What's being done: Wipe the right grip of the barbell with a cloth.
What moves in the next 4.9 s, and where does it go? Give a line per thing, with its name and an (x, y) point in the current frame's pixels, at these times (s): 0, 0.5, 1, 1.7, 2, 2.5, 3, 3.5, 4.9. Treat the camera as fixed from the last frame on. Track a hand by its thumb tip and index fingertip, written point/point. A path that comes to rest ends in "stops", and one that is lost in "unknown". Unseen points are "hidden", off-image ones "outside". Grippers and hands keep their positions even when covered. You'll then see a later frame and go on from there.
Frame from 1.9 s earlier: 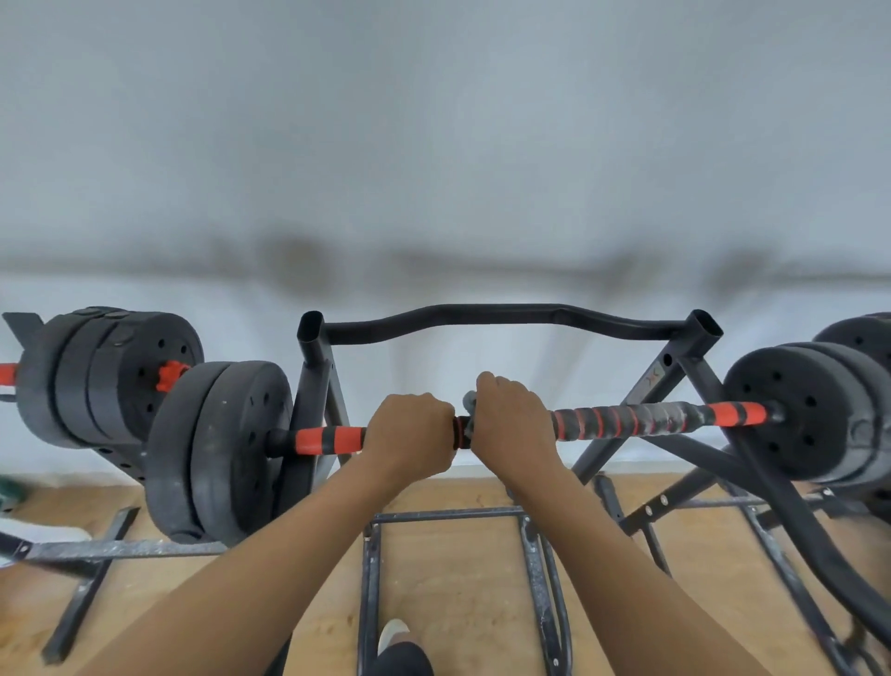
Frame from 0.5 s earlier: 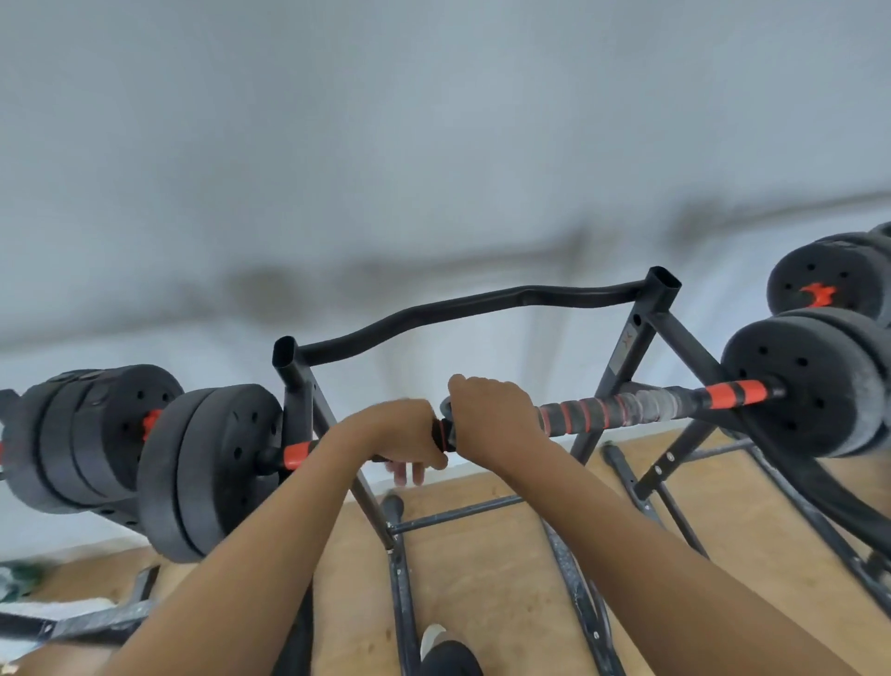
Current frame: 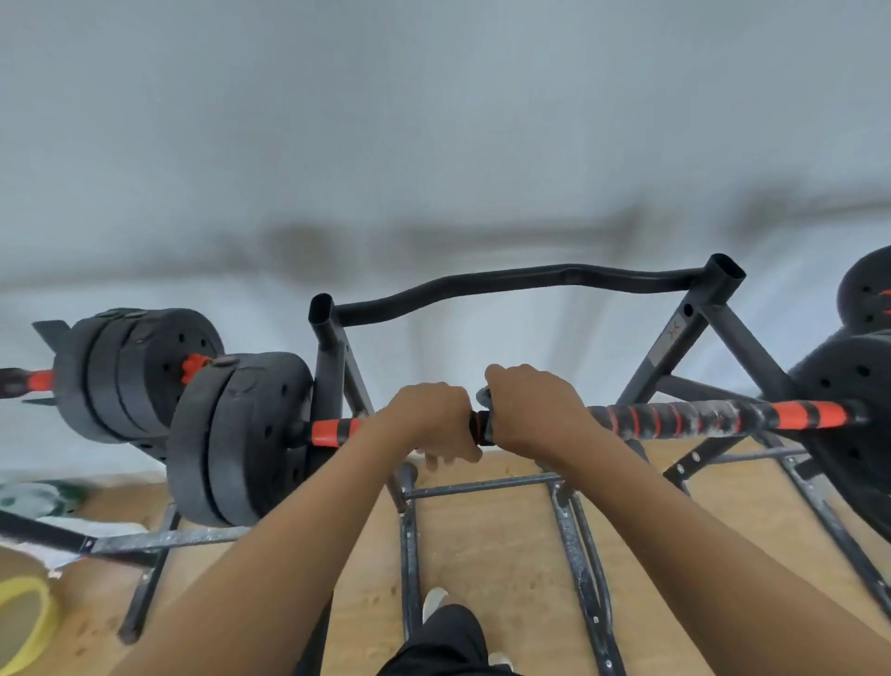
grey cloth: (484, 399) (488, 410) (489, 428) (520, 405) (530, 421) (519, 455) (518, 456) (513, 438) (514, 445)
black and orange barbell with weight plates: (536, 425) (535, 442) (537, 469) (531, 485) (538, 479) (535, 471) (526, 469) (526, 465) (534, 446)
left hand: (473, 445)/(456, 443) (491, 477)/(458, 457) (486, 486)/(468, 467) (481, 479)/(469, 469) (491, 482)/(458, 477) (494, 483)/(464, 470) (511, 473)/(464, 467) (506, 465)/(461, 464) (509, 459)/(466, 441)
right hand: (496, 409)/(496, 394) (503, 424)/(500, 417) (504, 439)/(504, 435) (518, 385)/(515, 382) (511, 418)/(520, 424) (511, 455)/(499, 437) (524, 466)/(512, 455) (515, 443)/(508, 444) (523, 456)/(506, 431)

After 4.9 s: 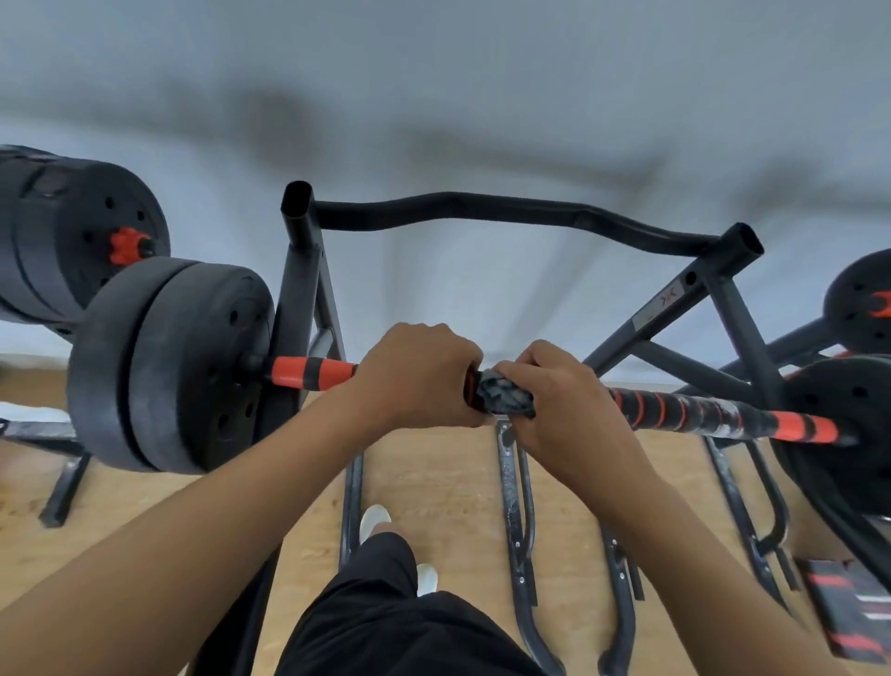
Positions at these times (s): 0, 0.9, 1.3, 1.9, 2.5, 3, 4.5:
grey cloth: (503, 394) (532, 412) (526, 364) (518, 376) (525, 406) (513, 426) (521, 399)
black and orange barbell with weight plates: (522, 397) (521, 377) (526, 377) (539, 408) (546, 432) (554, 462) (550, 444)
left hand: (493, 408)/(449, 383) (461, 394)/(450, 381) (460, 392)/(455, 368) (478, 406)/(454, 385) (502, 452)/(463, 429) (511, 487)/(477, 465) (469, 443)/(449, 425)
right hand: (511, 407)/(496, 379) (527, 423)/(524, 391) (529, 375)/(538, 364) (516, 379)/(529, 372) (538, 420)/(541, 406) (528, 439)/(526, 416) (533, 404)/(535, 393)

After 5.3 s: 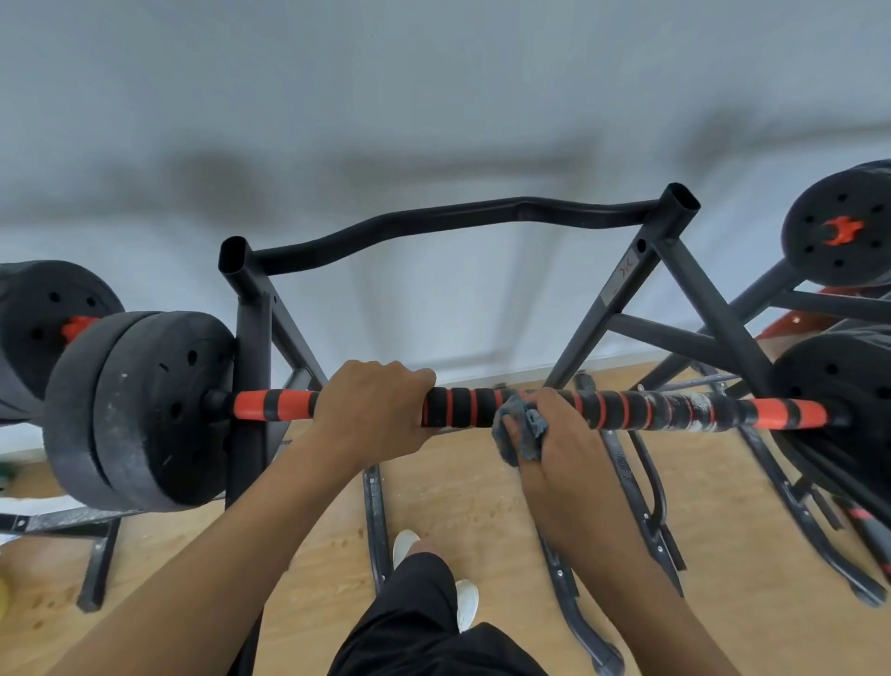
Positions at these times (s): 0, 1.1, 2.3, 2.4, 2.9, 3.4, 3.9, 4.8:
grey cloth: (518, 428) (460, 316) (453, 321) (454, 323) (454, 342) (482, 299) (476, 366) (473, 357)
black and orange barbell with weight plates: (515, 408) (474, 325) (483, 350) (484, 353) (491, 369) (493, 379) (496, 377) (506, 359)
left hand: (438, 413)/(415, 392) (427, 344)/(421, 303) (427, 367)/(413, 365) (413, 349)/(400, 352) (421, 367)/(405, 375) (439, 389)/(425, 367) (423, 379)/(415, 380) (464, 396)/(440, 377)
right hand: (511, 423)/(511, 433) (472, 331)/(462, 308) (462, 332)/(461, 317) (464, 336)/(464, 322) (467, 349)/(464, 338) (482, 303)/(487, 285) (496, 369)/(466, 351) (494, 376)/(469, 325)

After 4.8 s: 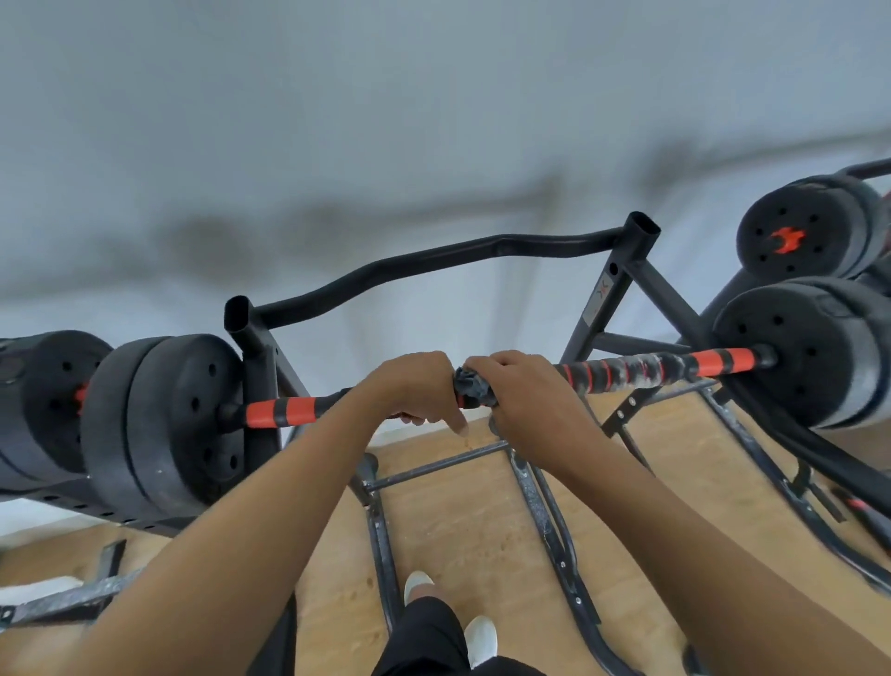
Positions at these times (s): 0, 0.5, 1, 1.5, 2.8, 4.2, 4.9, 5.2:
grey cloth: (473, 386) (466, 375) (462, 365) (459, 358) (450, 348) (497, 360) stops
black and orange barbell with weight plates: (504, 385) (495, 376) (490, 368) (498, 365) (500, 351) (490, 358) (499, 371) (507, 374)
left hand: (468, 424)/(443, 409) (458, 414)/(432, 400) (448, 380)/(432, 378) (450, 365)/(432, 372) (455, 381)/(438, 381) (467, 361)/(440, 382) (464, 391)/(445, 382) (460, 379)/(452, 391)
right hand: (495, 402)/(466, 357) (494, 387)/(468, 355) (484, 370)/(465, 343) (483, 369)/(464, 340) (469, 364)/(468, 344) (500, 359)/(499, 346) (503, 370)/(501, 348) (507, 375)/(505, 348)

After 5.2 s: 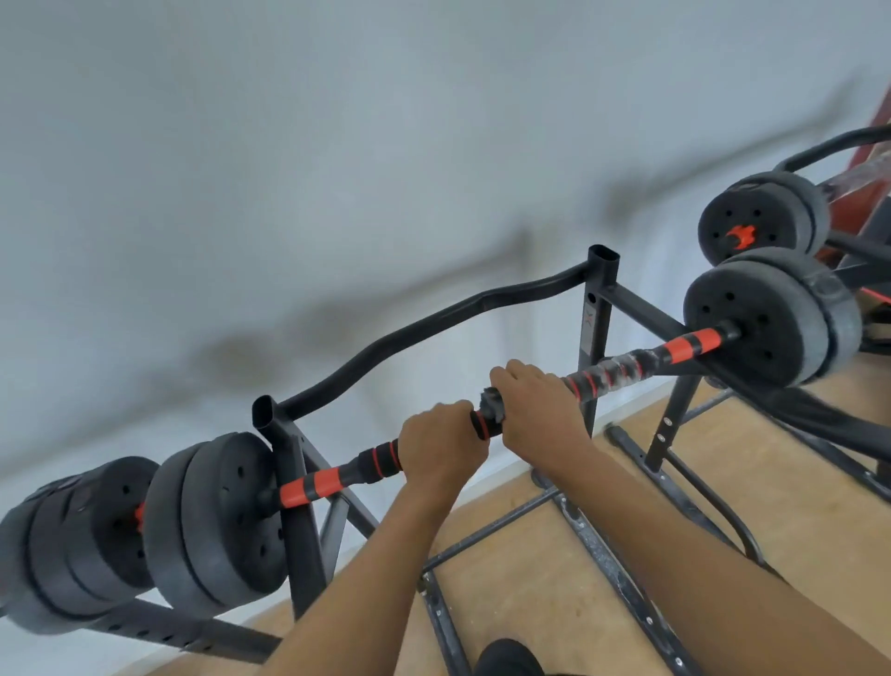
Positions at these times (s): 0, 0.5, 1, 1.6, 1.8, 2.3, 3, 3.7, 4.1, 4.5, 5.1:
grey cloth: (491, 406) (494, 405) (492, 404) (484, 397) (484, 395) (483, 399) (482, 399) (502, 408) (503, 424) (513, 434) (525, 462)
black and orange barbell with weight plates: (508, 413) (516, 406) (512, 404) (503, 399) (506, 398) (511, 400) (514, 415) (524, 438) (529, 454) (531, 458) (539, 476)
left hand: (467, 427)/(461, 440) (485, 443)/(476, 450) (487, 435)/(473, 422) (488, 429)/(476, 419) (469, 414)/(460, 425) (472, 422)/(463, 435) (476, 426)/(470, 435) (491, 459)/(474, 451) (475, 475)/(474, 473) (497, 483)/(484, 488) (502, 484)/(487, 498)
right hand: (506, 413)/(498, 389) (508, 406)/(500, 386) (506, 415)/(499, 391) (495, 400)/(492, 378) (495, 393)/(492, 374) (495, 394)/(492, 378) (493, 397)/(494, 388) (510, 417)/(509, 406) (516, 429)/(513, 418) (529, 436)/(527, 428) (543, 468)/(532, 450)

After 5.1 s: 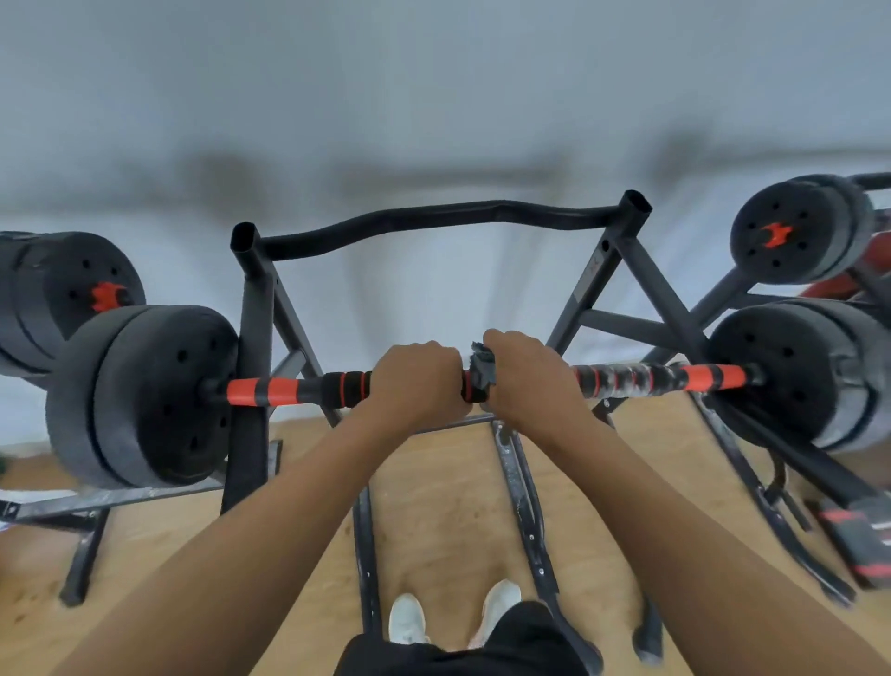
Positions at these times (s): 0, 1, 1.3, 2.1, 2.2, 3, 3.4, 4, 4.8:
grey cloth: (482, 368) (514, 387) (517, 384) (508, 381) (504, 381) (500, 376) (492, 364) (490, 364) (488, 346)
black and orange barbell with weight plates: (490, 385) (499, 396) (494, 392) (497, 382) (497, 382) (493, 376) (491, 365) (486, 358) (484, 342)
left hand: (454, 381)/(436, 388) (467, 396)/(452, 395) (478, 394)/(461, 386) (478, 379)/(467, 386) (482, 398)/(465, 393) (486, 382)/(462, 379) (479, 387)/(461, 382) (473, 378)/(456, 374) (475, 346)/(456, 344)
right hand: (496, 378)/(493, 359) (532, 384)/(514, 384) (534, 382)/(510, 367) (538, 387)/(513, 367) (533, 395)/(510, 364) (526, 386)/(509, 349) (524, 386)/(507, 347) (527, 389)/(504, 340) (525, 371)/(502, 306)

